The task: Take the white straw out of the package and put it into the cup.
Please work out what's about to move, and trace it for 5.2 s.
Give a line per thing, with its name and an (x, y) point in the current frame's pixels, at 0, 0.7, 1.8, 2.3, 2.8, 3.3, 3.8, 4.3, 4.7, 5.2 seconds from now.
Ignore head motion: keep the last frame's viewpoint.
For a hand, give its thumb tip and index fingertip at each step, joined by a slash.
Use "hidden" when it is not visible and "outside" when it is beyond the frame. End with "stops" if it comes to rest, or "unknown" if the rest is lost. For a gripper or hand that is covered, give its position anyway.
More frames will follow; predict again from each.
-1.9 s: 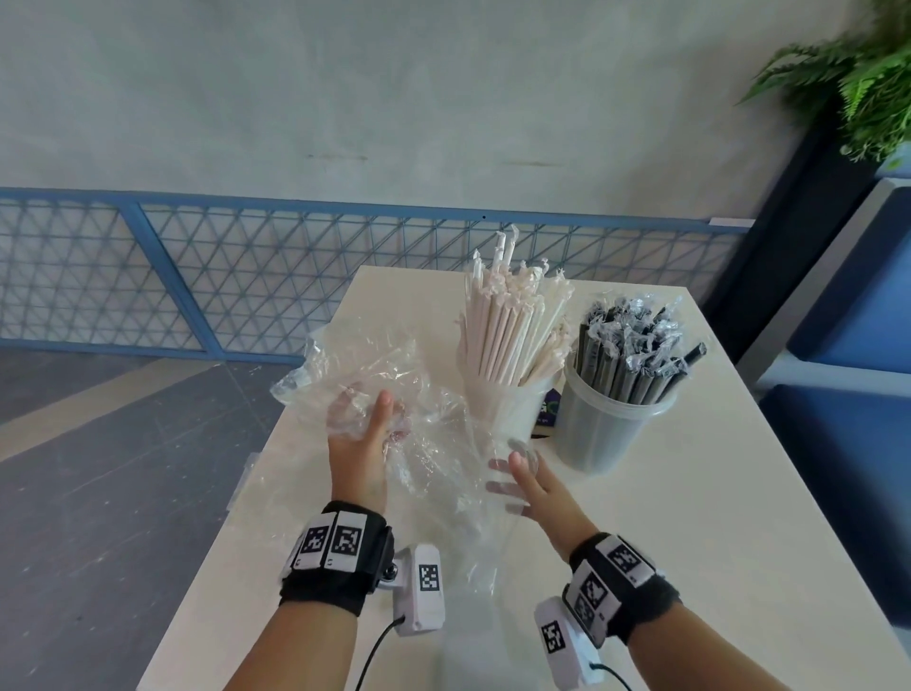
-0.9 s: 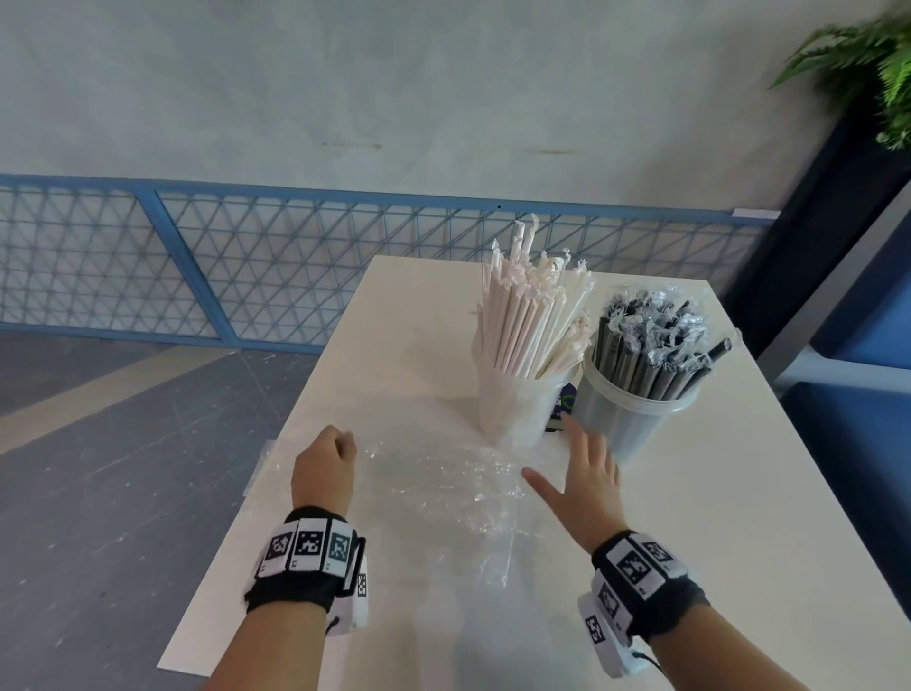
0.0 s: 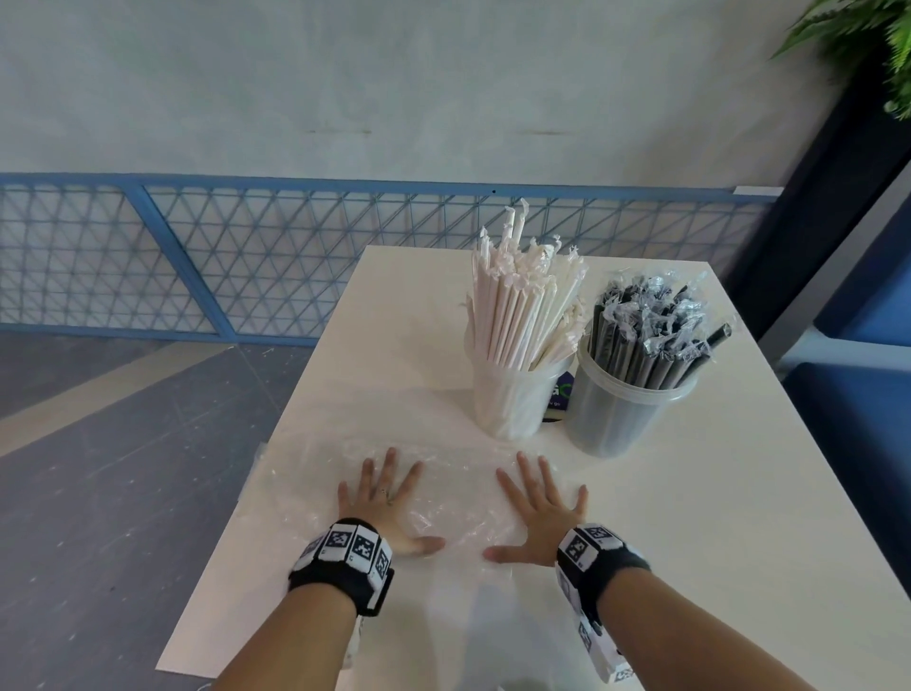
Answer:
clear plastic package: (455, 510) (497, 493) (497, 493) (497, 493) (497, 493) (497, 493) (497, 493) (497, 493) (497, 493) (443, 531)
bundle of white wrapped straws: (522, 303) (522, 303) (533, 255) (525, 301) (529, 312) (523, 310) (520, 309) (518, 318) stops
left hand: (442, 545)/(417, 461) (496, 383)/(444, 277) (531, 308)/(505, 249) (550, 289)/(509, 185) (543, 317)/(529, 237) (532, 337)/(502, 278) (547, 318)/(507, 226) (545, 346)/(512, 252) (429, 391)/(425, 360) (394, 471)/(415, 460)
right hand: (485, 559)/(499, 470) (518, 395)/(563, 342) (522, 273)/(547, 245) (530, 251)/(570, 197) (529, 291)/(537, 259) (511, 311)/(532, 274) (523, 268)/(548, 232) (519, 291)/(537, 260) (479, 387)/(470, 366) (458, 512)/(455, 449)

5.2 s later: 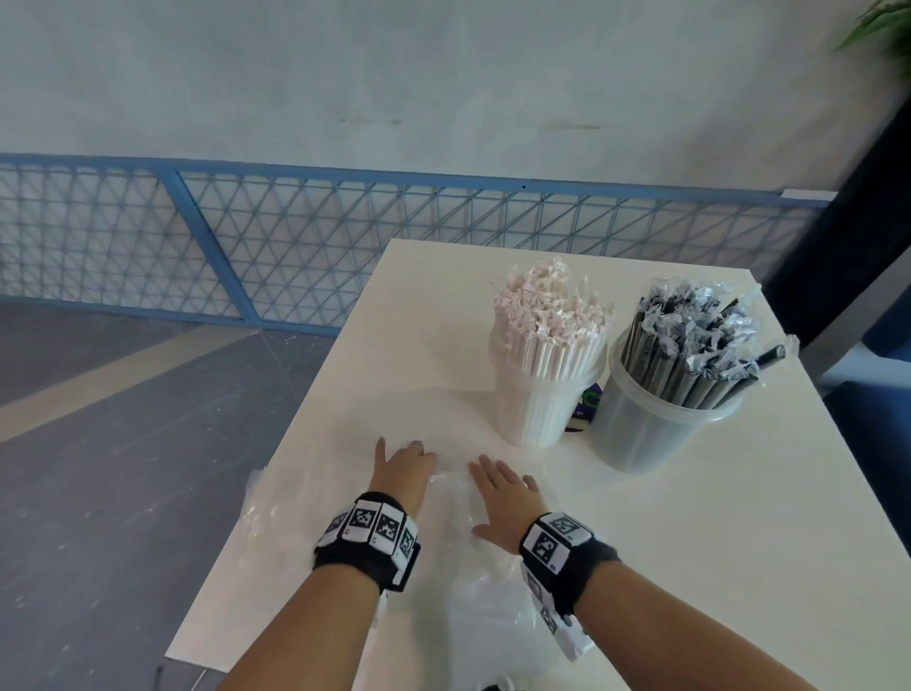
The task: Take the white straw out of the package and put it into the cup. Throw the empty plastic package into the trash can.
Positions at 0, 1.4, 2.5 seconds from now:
clear plastic package: (455, 541) (539, 303) (514, 320)
left hand: (408, 474)/(430, 464) (477, 377)/(439, 301) (458, 352)/(449, 308)
right hand: (472, 521)/(472, 455) (606, 352)/(575, 358) (566, 368)/(567, 345)

